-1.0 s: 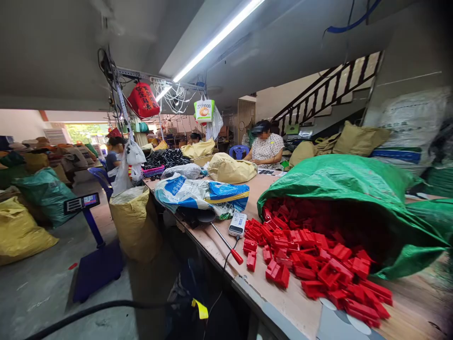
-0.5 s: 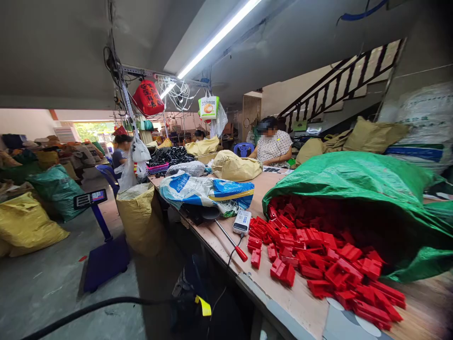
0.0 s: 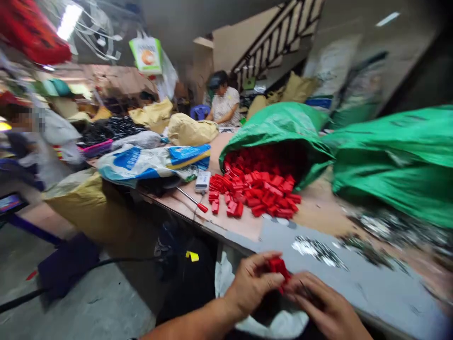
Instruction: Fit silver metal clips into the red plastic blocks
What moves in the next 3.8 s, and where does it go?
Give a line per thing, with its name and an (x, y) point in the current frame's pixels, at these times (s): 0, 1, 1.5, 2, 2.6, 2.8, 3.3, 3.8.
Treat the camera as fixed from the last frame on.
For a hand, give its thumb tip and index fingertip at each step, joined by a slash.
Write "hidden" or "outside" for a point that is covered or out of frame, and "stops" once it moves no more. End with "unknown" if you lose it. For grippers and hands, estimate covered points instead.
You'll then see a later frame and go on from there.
red plastic block: (278, 268) (273, 269) (284, 270) (268, 252) (266, 250) (267, 250) (268, 250) (264, 253)
small yellow-handled metal pick: (304, 291) (301, 284) (303, 278) (291, 258) (283, 263) (283, 264) (278, 263) (292, 269)
left hand: (287, 280)/(282, 255) (280, 275)/(278, 255) (297, 283)/(290, 261) (284, 265)/(272, 248) (273, 260)/(274, 245) (273, 260)/(275, 246) (272, 258)/(275, 247) (274, 264)/(270, 251)
right hand: (285, 290)/(286, 298) (282, 283)/(290, 289) (284, 273)/(293, 282) (290, 268)/(282, 259) (288, 264)/(279, 261) (286, 265)/(277, 261) (280, 265)/(273, 263) (295, 274)/(285, 268)

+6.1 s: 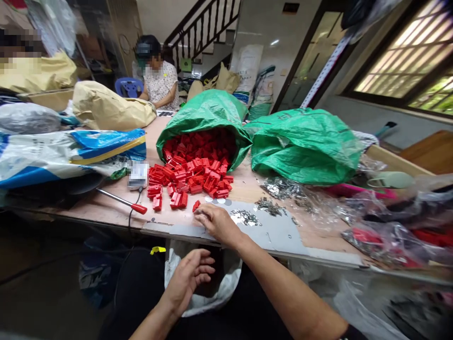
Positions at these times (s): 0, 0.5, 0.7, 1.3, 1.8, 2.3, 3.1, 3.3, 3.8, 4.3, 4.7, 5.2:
red plastic block: (197, 206) (218, 264) (224, 268) (227, 273) (228, 273) (228, 274) (228, 277) (228, 276) (229, 266) (229, 257) (229, 265) (228, 264)
small yellow-handled metal pick: hidden hidden hidden hidden hidden hidden hidden hidden (295, 223) (254, 251) (244, 259) (249, 250)
left hand: (200, 249)/(208, 252) (218, 265)/(213, 256) (223, 269)/(217, 257) (227, 273)/(222, 262) (227, 273)/(222, 262) (226, 274)/(221, 264) (227, 276)/(223, 266) (228, 274)/(224, 262) (233, 272)/(225, 257) (235, 266)/(230, 250) (233, 268)/(234, 255) (232, 269)/(231, 255)
right hand: (197, 217)/(195, 215) (254, 243)/(250, 242) (296, 230)/(291, 224) (297, 222)/(293, 219) (298, 226)/(293, 223) (285, 225)/(282, 224) (293, 229)/(289, 226) (289, 227)/(287, 226) (293, 225)/(290, 223) (250, 256)/(247, 258) (242, 261)/(234, 263) (240, 255)/(242, 257)

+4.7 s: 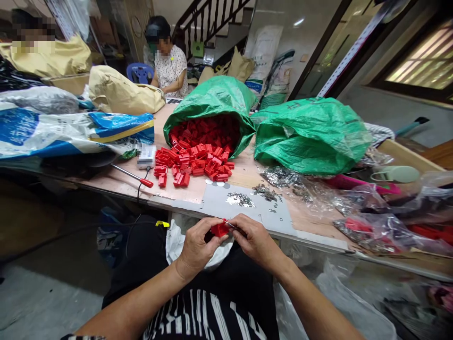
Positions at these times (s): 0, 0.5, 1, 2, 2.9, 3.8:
red plastic block: (219, 230) (219, 229) (218, 229) (218, 234) (208, 207) (207, 207)
small yellow-handled metal pick: (234, 227) (239, 221) (235, 223) (234, 225) (223, 217) hidden
left hand: (223, 233)/(225, 222) (222, 233)/(221, 222) (220, 234)/(220, 223) (221, 236)/(221, 226) (206, 210)/(218, 199) (205, 212)/(217, 199)
right hand: (231, 229)/(225, 229) (231, 223)/(233, 227) (225, 227)/(231, 228) (224, 232)/(231, 232) (223, 218)/(219, 211) (216, 216)/(208, 213)

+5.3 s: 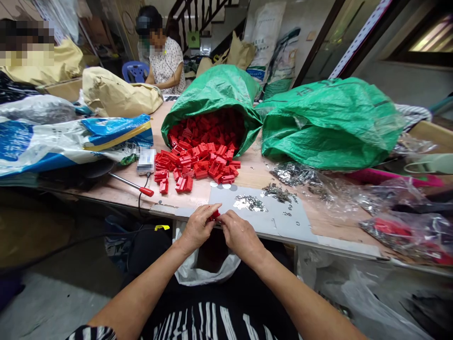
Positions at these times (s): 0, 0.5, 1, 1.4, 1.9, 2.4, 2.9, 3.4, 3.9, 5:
red plastic block: (214, 215) (212, 220) (216, 243) (220, 249) (217, 252) (215, 250) (215, 249) (212, 243) (211, 234) (215, 219)
small yellow-handled metal pick: hidden (221, 224) (236, 238) (242, 233) (248, 228) (246, 204) (244, 204) (251, 204) (233, 231) (232, 225)
left hand: (213, 220)/(222, 204) (212, 225)/(219, 214) (214, 233)/(216, 233) (216, 237)/(222, 241) (214, 239)/(215, 241) (218, 246)/(216, 236) (216, 243)/(216, 228) (214, 240)/(210, 226) (212, 232)/(211, 217) (223, 226)/(220, 212)
right hand: (223, 223)/(216, 221) (224, 228)/(217, 221) (229, 258)/(226, 229) (227, 248)/(222, 238) (240, 227)/(238, 220) (244, 206)/(243, 207) (243, 206)/(242, 206) (247, 205)/(247, 206) (223, 233)/(223, 236) (232, 224)/(226, 218)

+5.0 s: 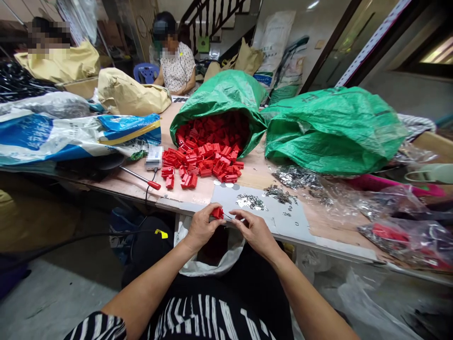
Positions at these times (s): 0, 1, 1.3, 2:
red plastic block: (217, 213) (220, 212) (219, 214) (221, 229)
left hand: (225, 220)/(223, 208) (226, 218)/(227, 207) (227, 221)/(227, 210) (216, 219)/(220, 222)
right hand: (233, 219)/(228, 214) (231, 219)/(226, 220) (231, 220)/(226, 219) (230, 237)/(222, 222)

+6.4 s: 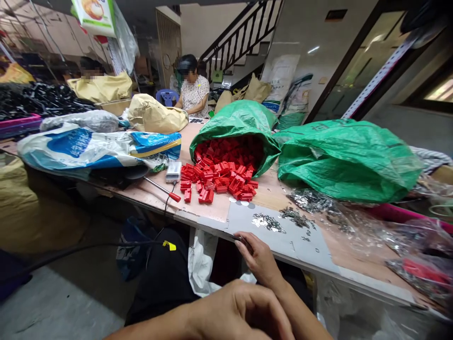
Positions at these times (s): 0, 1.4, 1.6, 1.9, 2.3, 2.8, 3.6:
red plastic block: (210, 196) (221, 233) (227, 257) (240, 270) (251, 277) (253, 268) (255, 258)
small yellow-handled metal pick: (239, 238) (228, 236) (232, 258) (267, 253) (321, 245) (316, 244) (268, 258)
right hand: (238, 242)/(234, 236) (219, 239)/(224, 241) (225, 267)/(228, 269) (263, 256)/(259, 257) (314, 246)/(312, 242) (309, 240)/(307, 243) (263, 256)/(260, 256)

